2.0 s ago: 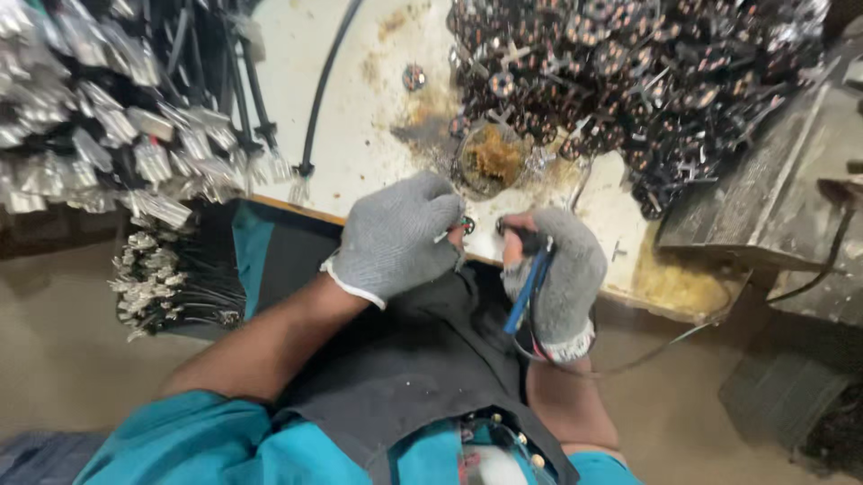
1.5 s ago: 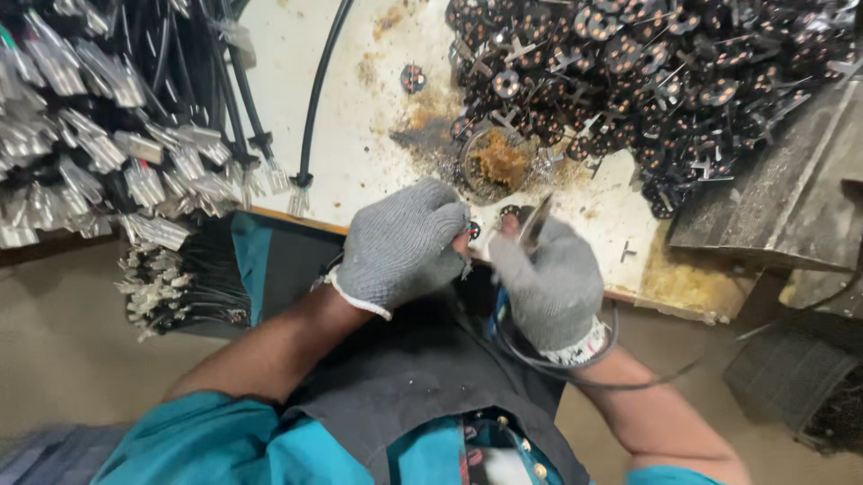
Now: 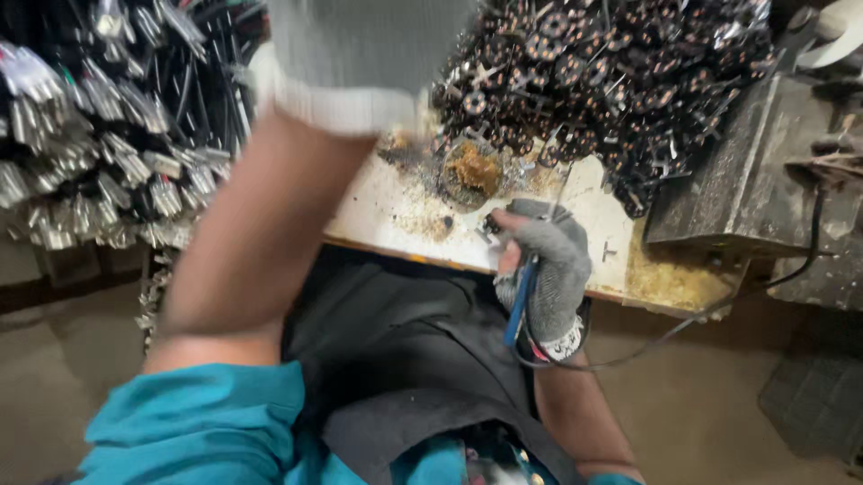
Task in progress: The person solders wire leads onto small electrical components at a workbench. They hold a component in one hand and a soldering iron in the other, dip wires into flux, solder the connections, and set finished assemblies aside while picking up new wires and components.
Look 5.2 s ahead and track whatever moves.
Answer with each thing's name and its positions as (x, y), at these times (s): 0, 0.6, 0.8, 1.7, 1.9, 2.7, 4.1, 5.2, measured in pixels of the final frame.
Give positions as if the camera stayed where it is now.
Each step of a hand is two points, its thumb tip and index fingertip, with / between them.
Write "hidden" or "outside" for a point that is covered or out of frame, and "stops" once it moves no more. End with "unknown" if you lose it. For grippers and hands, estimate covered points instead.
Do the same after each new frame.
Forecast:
blue-handled soldering iron: (531, 269) (525, 281) (575, 282) (550, 327) (552, 332) (550, 309) (515, 290) (503, 344)
black cable with colored leads: (323, 108) (333, 97) (392, 224) (444, 304) (447, 319) (442, 292) (425, 258) (449, 274)
right hand: (508, 235)/(503, 219) (470, 267)/(494, 237) (505, 286)/(544, 255) (478, 310)/(474, 299) (480, 321)/(478, 307) (480, 306)/(489, 303) (461, 289)/(490, 259) (484, 327)/(497, 352)

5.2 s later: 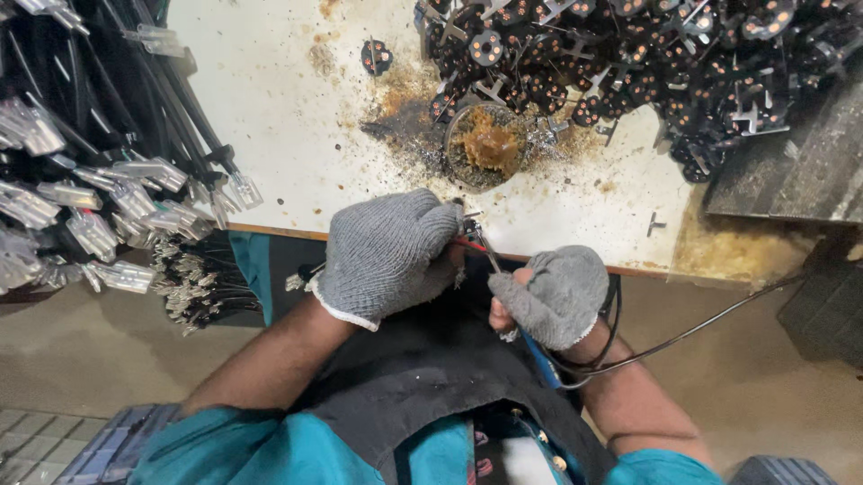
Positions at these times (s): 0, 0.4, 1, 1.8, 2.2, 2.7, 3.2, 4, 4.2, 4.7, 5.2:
blue-handled soldering iron: (512, 299) (512, 298) (511, 301) (553, 263) (551, 252) (569, 270) (570, 257) (590, 243) (570, 248) (566, 257) (559, 243)
black cable with colored leads: (449, 238) (450, 239) (450, 236) (453, 230) (457, 237) (453, 251) (440, 247) (391, 173) (409, 159) (406, 160) (396, 229)
small round black component: (469, 226) (469, 226) (469, 226) (468, 229) (463, 227) (468, 254) (462, 208) (400, 115) (434, 98) (426, 95) (439, 185)
left hand: (455, 253)/(449, 228) (457, 254)/(449, 231) (458, 252)/(449, 229) (458, 240)/(453, 220) (462, 247)/(450, 231) (466, 263)/(462, 251) (467, 255)/(464, 242) (435, 183)/(415, 179) (445, 159)/(426, 153) (442, 163)/(422, 157) (437, 234)/(417, 226)
right hand: (492, 282)/(506, 306) (486, 286)/(500, 313) (487, 288)/(503, 315) (510, 257)/(524, 238) (482, 249)/(499, 232) (489, 261)/(495, 243) (491, 245)/(517, 235) (516, 223)/(549, 219) (505, 217)/(519, 212) (500, 222)/(514, 221) (489, 214)/(504, 197)

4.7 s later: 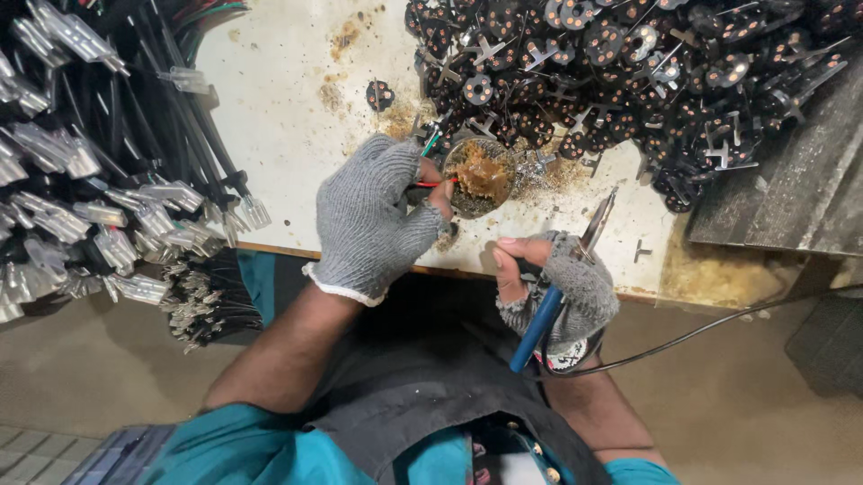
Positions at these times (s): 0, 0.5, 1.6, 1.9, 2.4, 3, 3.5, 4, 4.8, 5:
blue-handled soldering iron: (561, 283) (555, 269) (526, 264) (526, 263) (523, 260) (524, 309) (514, 326) (529, 326) (525, 324) (532, 320)
black cable with colored leads: (411, 189) (400, 252) (432, 246) (438, 244) (437, 239) (441, 242) (458, 251) (460, 250) stops
small round black component: (427, 135) (437, 190) (466, 231) (467, 230) (467, 227) (468, 231) (469, 242) (471, 239) stops
left hand: (445, 192)/(426, 186) (438, 258)/(419, 250) (456, 251)/(444, 238) (460, 246)/(447, 233) (459, 239)/(449, 227) (459, 239)/(451, 228) (456, 269)/(452, 248) (461, 259)/(449, 252) (464, 252)/(455, 239) (466, 244)/(454, 234)
right hand: (499, 248)/(512, 248) (488, 240)/(502, 224) (474, 241)/(486, 222) (475, 241)/(486, 227) (476, 238)/(485, 225) (482, 307)/(500, 268) (490, 306)/(503, 327) (499, 313)/(499, 294) (500, 310)/(497, 293) (505, 306)/(509, 288)

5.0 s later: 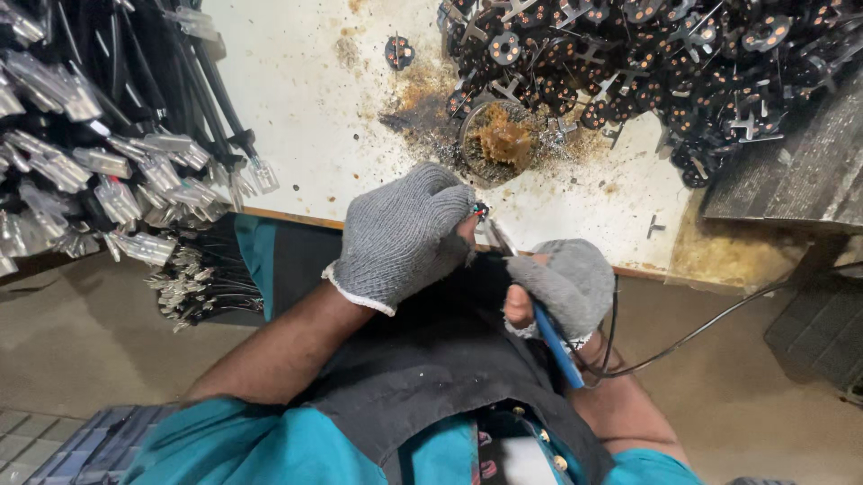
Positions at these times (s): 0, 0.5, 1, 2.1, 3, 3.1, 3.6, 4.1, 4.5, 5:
blue-handled soldering iron: (535, 299) (574, 244) (559, 240) (566, 228) (551, 260) (552, 259) (564, 258) (567, 237) (692, 145) (660, 224)
black cable with colored leads: (465, 220) (464, 216) (467, 221) (471, 237) (462, 249) (460, 251) (421, 258) hidden hidden hidden
small round black component: (480, 210) (481, 210) (482, 214) (490, 234) (499, 217) (498, 217) (503, 213) hidden hidden hidden
left hand: (472, 221)/(460, 210) (470, 215)/(459, 211) (467, 221)/(463, 218) (469, 253)/(476, 225) (481, 259)/(485, 260) (479, 260)/(483, 258) (395, 277)/(405, 248) unknown
right hand: (508, 285)/(513, 268) (531, 233)/(540, 213) (507, 228)/(530, 210) (512, 229)/(566, 191) (500, 230)/(512, 195) (499, 232)/(512, 197) (483, 235)/(520, 199) (502, 212)/(526, 195) (634, 124)/(699, 104) (586, 178)/(652, 144)

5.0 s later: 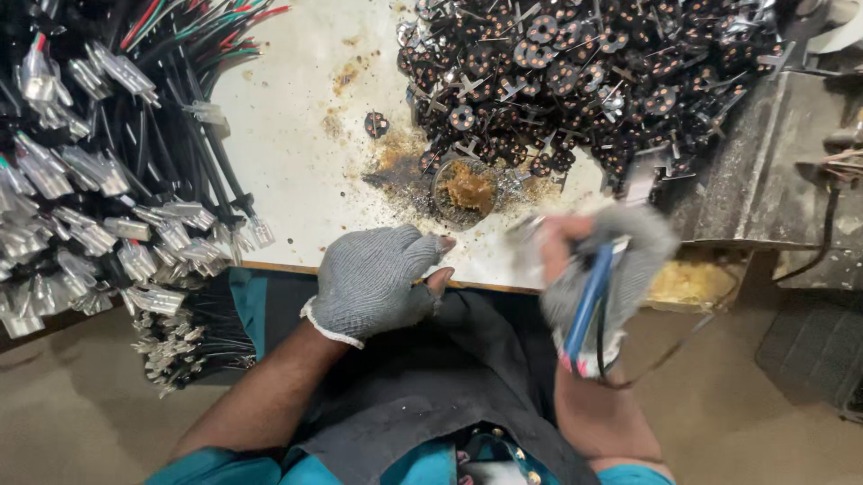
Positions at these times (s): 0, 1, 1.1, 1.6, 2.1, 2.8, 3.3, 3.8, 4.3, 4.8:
blue-handled soldering iron: (605, 256) (530, 309) (516, 317) (531, 304) (522, 287) (490, 289) (539, 295) (553, 323) (555, 317) (552, 312)
black cable with colored leads: (224, 162) (224, 162) (224, 162) (224, 162) (224, 162) (230, 177) (308, 271) (425, 339) (434, 315) (427, 358)
small round black component: (523, 242) (452, 279) (448, 288) (450, 288) (454, 270) (443, 250) (452, 259) stops
small round black component: (530, 226) (496, 230) stops
left hand: (445, 275)/(440, 250) (436, 302)/(434, 281) (435, 310)/(432, 288) (429, 318)/(428, 295) (436, 294)/(427, 277) (258, 193)/(226, 173) (319, 289)/(329, 210) (385, 382)/(437, 308) (449, 321)/(441, 316) (450, 399)/(453, 349)
right hand: (540, 220)/(589, 190) (472, 285)/(480, 276) (459, 296)/(480, 297) (463, 300)/(470, 282) (472, 277)/(480, 261) (447, 268)/(461, 269) (468, 290)/(489, 262) (483, 329)/(480, 313) (475, 313)/(481, 304) (473, 331)/(482, 323)

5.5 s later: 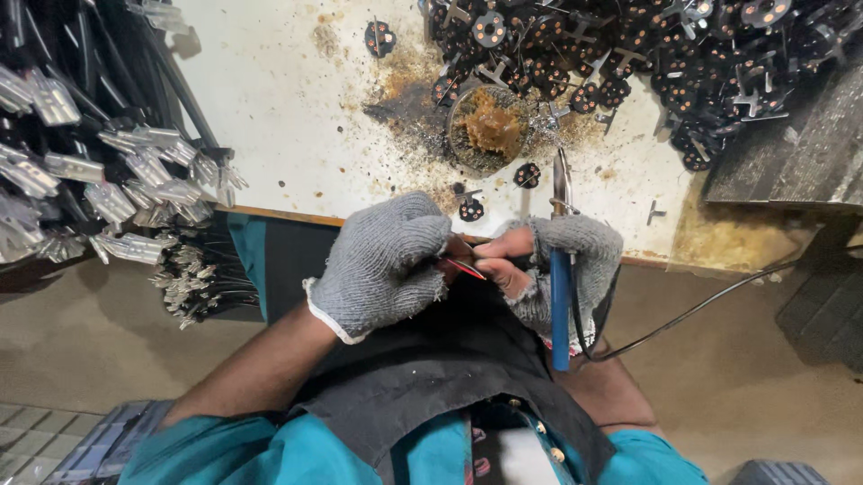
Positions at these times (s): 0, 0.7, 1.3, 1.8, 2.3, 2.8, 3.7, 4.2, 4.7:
blue-handled soldering iron: (560, 259) (551, 251) (525, 251) (535, 285) (533, 305) (519, 308) (516, 308) (516, 305) (565, 268)
black cable with colored leads: (434, 259) (398, 159) (398, 191) (433, 222) (436, 230) (443, 233) (443, 234) (445, 233) (442, 223)
left hand: (442, 276)/(450, 254) (443, 173)/(427, 159) (449, 192)/(427, 183) (437, 234)/(448, 217) (447, 239)/(447, 222) (454, 242)/(452, 219) (455, 244)/(453, 220) (456, 246)/(451, 220) (453, 233)/(452, 214)
right hand: (480, 261)/(494, 253) (499, 218)/(504, 215) (471, 227)/(486, 215) (496, 313)/(517, 243) (500, 293)/(506, 276) (489, 289)/(505, 314) (487, 290)/(508, 318) (490, 292)/(508, 318) (522, 266)/(527, 253)

